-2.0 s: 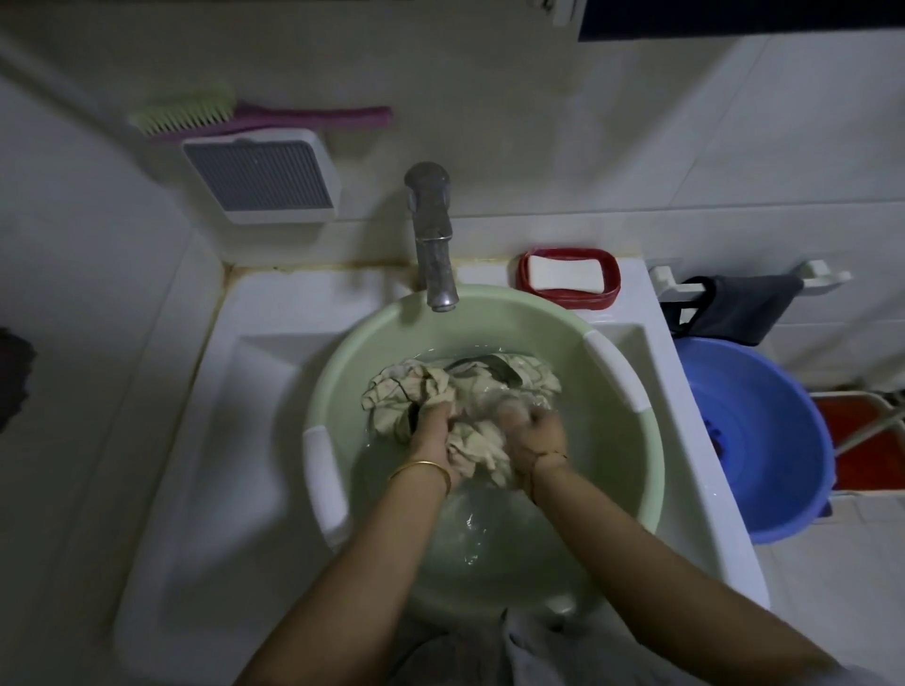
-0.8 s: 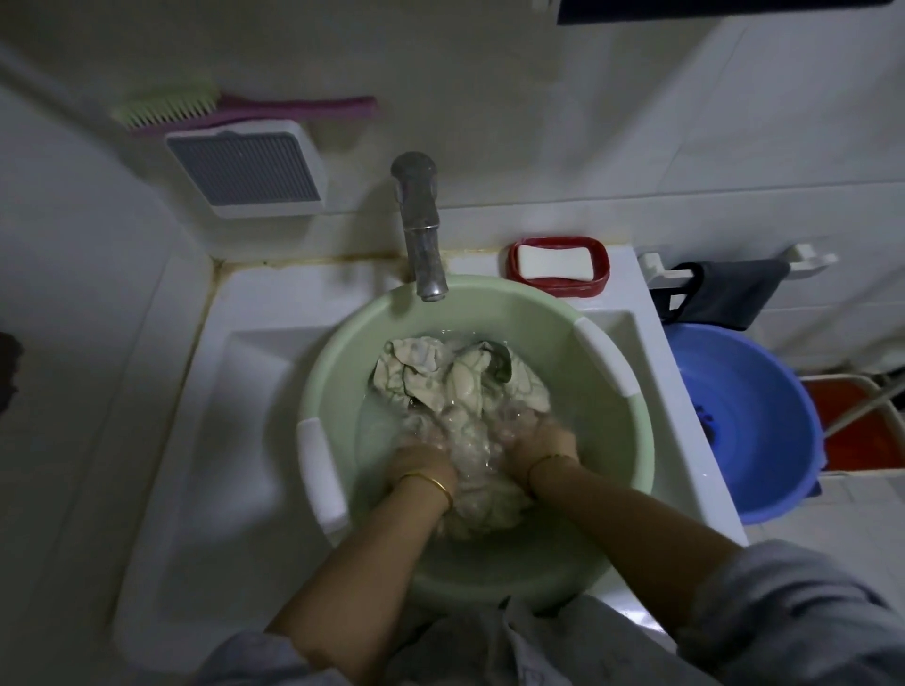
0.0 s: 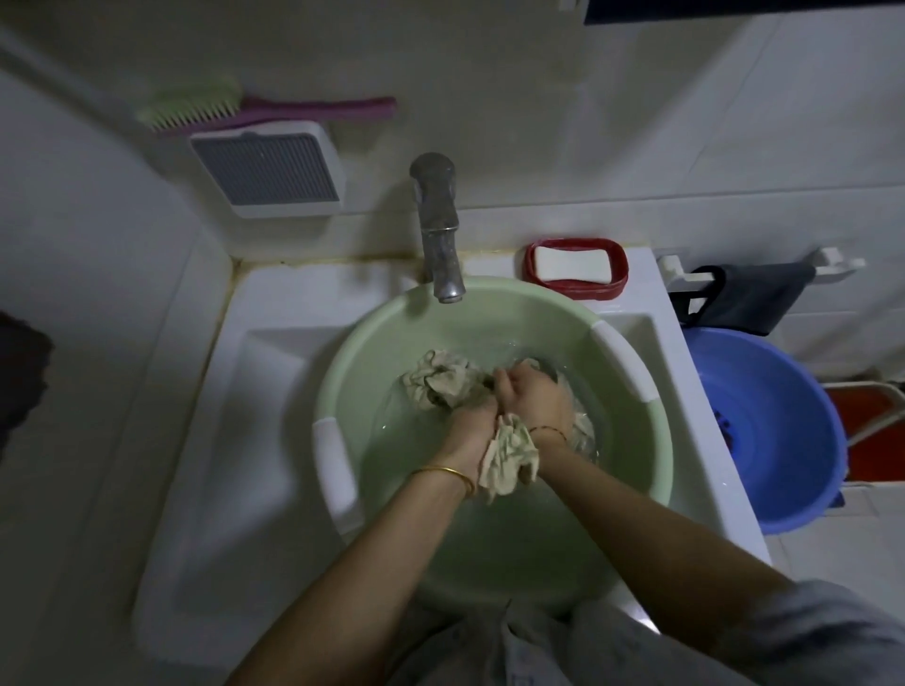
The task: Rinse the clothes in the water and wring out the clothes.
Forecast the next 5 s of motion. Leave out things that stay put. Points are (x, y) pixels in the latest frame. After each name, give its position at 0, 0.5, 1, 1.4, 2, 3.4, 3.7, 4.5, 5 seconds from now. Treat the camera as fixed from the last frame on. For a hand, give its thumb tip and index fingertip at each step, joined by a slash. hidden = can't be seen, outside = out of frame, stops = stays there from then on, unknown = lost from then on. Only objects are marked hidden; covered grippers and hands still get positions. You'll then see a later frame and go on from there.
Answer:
cream garment with green pattern: (495, 421) (493, 400) (493, 407) (485, 406) (506, 458) (488, 486) (488, 493) (487, 438) (482, 483)
left hand: (498, 396)/(515, 415) (437, 453)/(442, 415) (441, 378)/(474, 392) (490, 400)/(512, 415) (489, 380)/(490, 349) (450, 422)/(454, 387) (448, 420)/(440, 398) (444, 351)/(433, 345) (442, 415)/(441, 388)
right hand: (500, 367)/(501, 392) (505, 449)/(503, 401) (466, 390)/(474, 393) (495, 362)/(501, 382) (525, 395)/(536, 373) (493, 393)/(496, 374) (502, 399)/(517, 378) (534, 306)/(528, 301) (520, 397)/(511, 381)

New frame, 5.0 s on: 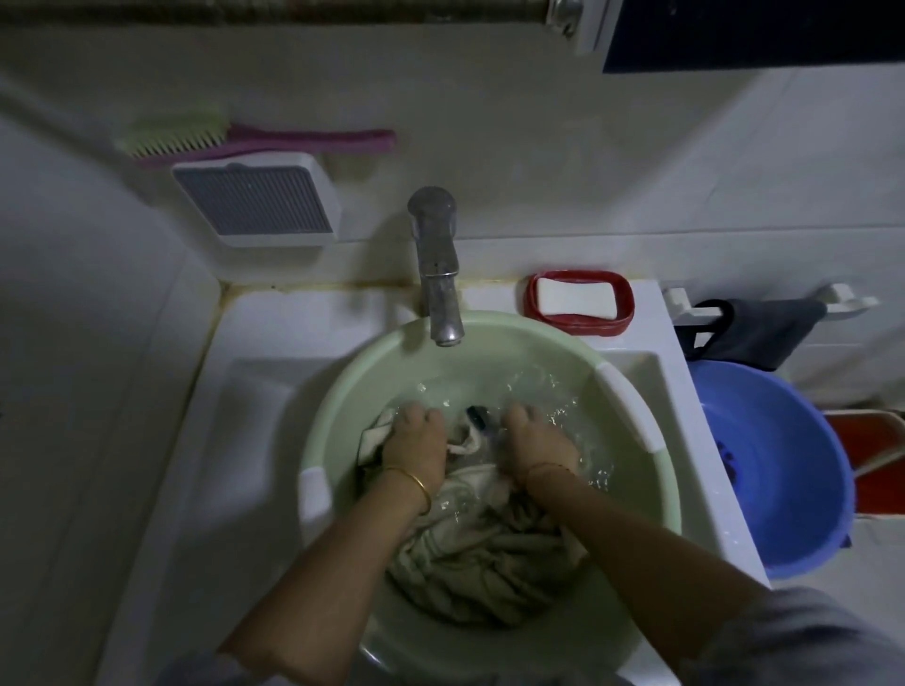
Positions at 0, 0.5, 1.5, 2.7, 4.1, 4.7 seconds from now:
cream garment with green pattern: (478, 526) (495, 526) (512, 448) (473, 441) (478, 453) (462, 464)
left hand: (437, 453)/(436, 422) (499, 402)/(501, 379) (473, 439)/(465, 388) (462, 420)/(478, 413) (510, 377)/(506, 410) (518, 511)/(501, 413)
right hand: (519, 434)/(510, 416) (478, 413)/(498, 384) (564, 361)/(566, 351) (444, 424)/(467, 435) (444, 415)/(455, 422) (507, 450)/(518, 407)

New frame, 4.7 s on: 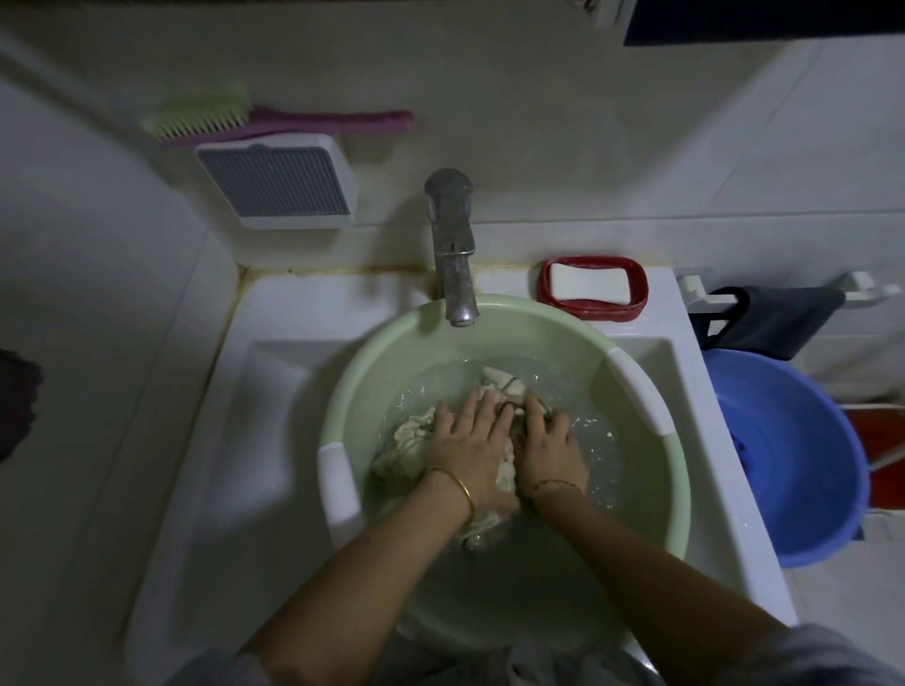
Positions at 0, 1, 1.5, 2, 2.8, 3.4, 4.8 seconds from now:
cream garment with green pattern: (474, 446) (468, 446) (515, 382) (528, 383) (543, 408) (536, 413) (564, 420)
light green plastic basin: (503, 472) (503, 472) (503, 472) (503, 472) (496, 459) (544, 482) (739, 540)
left hand: (529, 492)/(513, 396) (502, 535)/(485, 439) (546, 520)/(471, 381) (471, 392)/(437, 348) (541, 339)/(587, 279) (513, 351)/(562, 297) (559, 329)/(612, 261)
right hand: (518, 433)/(530, 392) (533, 447)/(526, 428) (552, 314)/(544, 332) (649, 335)/(585, 331) (654, 489)/(673, 482) (703, 435)/(718, 394) (715, 405)/(732, 369)

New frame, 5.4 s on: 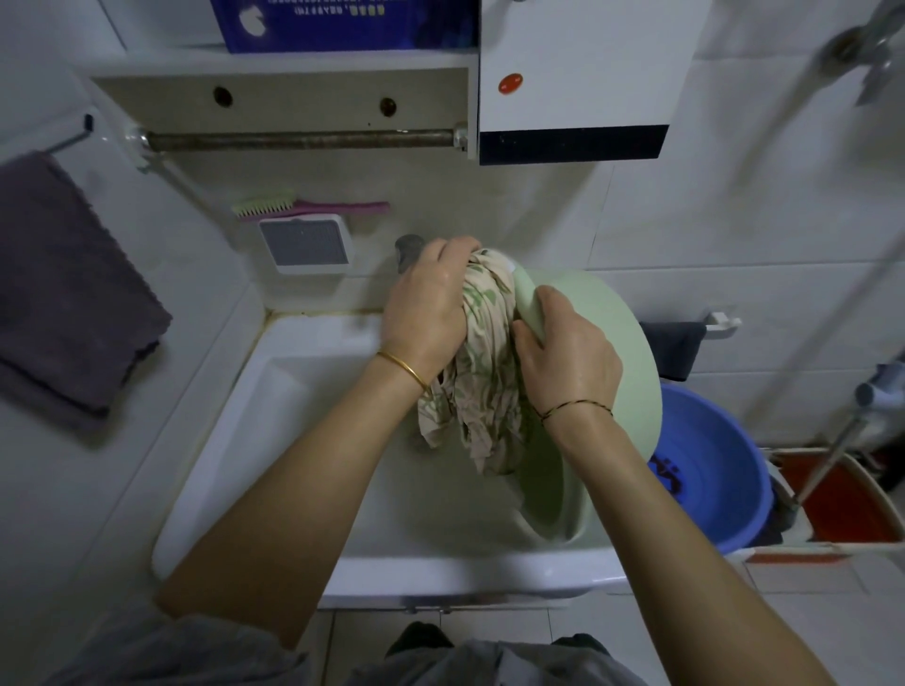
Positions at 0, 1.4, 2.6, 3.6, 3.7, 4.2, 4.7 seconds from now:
cream garment with green pattern: (479, 371) (475, 468) (464, 460) (458, 471) (457, 473) (453, 486) (454, 486)
light green plastic basin: (573, 402) (449, 430) (452, 444) (443, 435) stops
left hand: (452, 287)/(475, 245) (482, 444)/(473, 406) (408, 241)/(427, 257) (408, 439)/(413, 439) (412, 442)/(416, 447) (421, 459)/(419, 469) (429, 461)/(422, 470)
right hand: (524, 311)/(540, 298) (576, 405)/(564, 415) (551, 415)/(566, 426) (488, 437)/(480, 432) (485, 435)/(481, 432) (469, 434)/(478, 438) (469, 443)/(484, 425)

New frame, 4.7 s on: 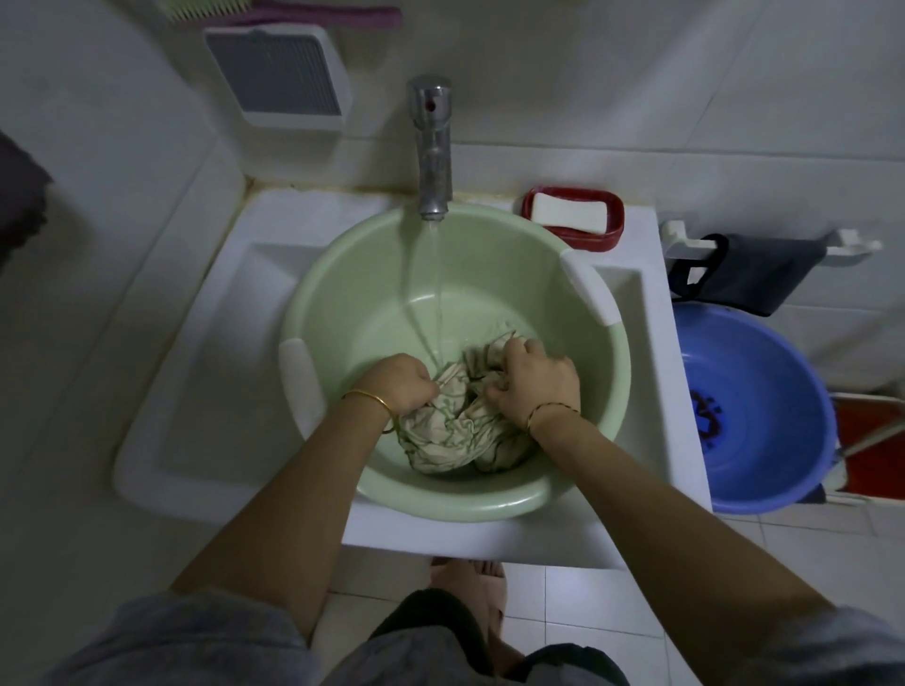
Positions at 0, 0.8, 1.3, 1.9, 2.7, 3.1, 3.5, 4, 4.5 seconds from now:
left hand: (435, 389)/(427, 397) (418, 380)/(409, 396) (414, 370)/(411, 339) stops
right hand: (485, 375)/(507, 353) (480, 383)/(497, 390) (484, 382)/(505, 354) stops

